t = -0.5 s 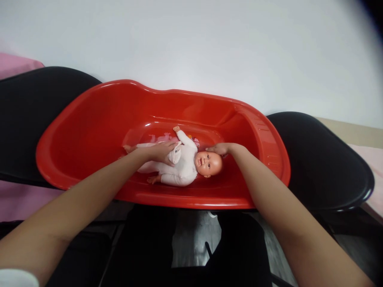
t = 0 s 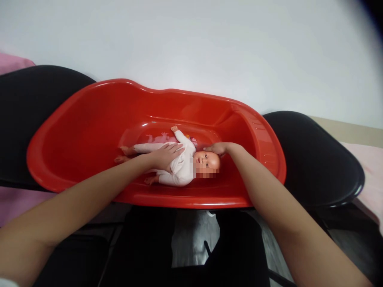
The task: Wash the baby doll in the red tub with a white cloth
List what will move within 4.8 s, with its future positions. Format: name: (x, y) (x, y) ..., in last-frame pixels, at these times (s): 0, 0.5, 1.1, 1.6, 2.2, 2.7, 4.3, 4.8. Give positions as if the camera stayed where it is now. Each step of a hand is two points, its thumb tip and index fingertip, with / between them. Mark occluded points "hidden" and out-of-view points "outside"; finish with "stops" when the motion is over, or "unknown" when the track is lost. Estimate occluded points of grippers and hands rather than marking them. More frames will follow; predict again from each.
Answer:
baby doll with white body: (176, 165) (174, 161) (172, 148) (172, 146) (175, 146) stops
small white washcloth: hidden (175, 152) (169, 143) (169, 142) (173, 144) (173, 146) (171, 133) (171, 146)
right hand: (201, 149)/(205, 154) (199, 142)/(203, 147) (199, 157)/(195, 142) unknown

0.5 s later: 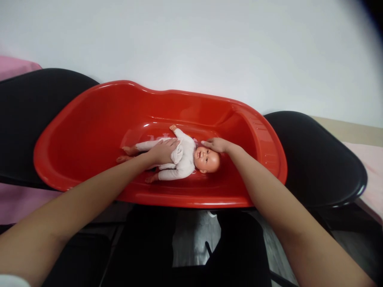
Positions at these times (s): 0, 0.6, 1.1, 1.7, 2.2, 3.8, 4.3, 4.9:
baby doll with white body: (176, 161) (174, 148) (174, 146) (177, 146) stops
small white washcloth: (177, 152) (171, 143) (171, 142) (175, 144) (175, 146) (172, 133) (172, 146) (168, 136)
left hand: (179, 157)/(183, 141) (172, 146)/(171, 134) (170, 144)/(171, 134) (173, 149)/(176, 136) (170, 149)/(177, 138) (170, 130)/(169, 125) (175, 149)/(176, 136) (166, 124)/(163, 125)
right hand: (200, 142)/(205, 147) (200, 157)/(196, 142) unknown

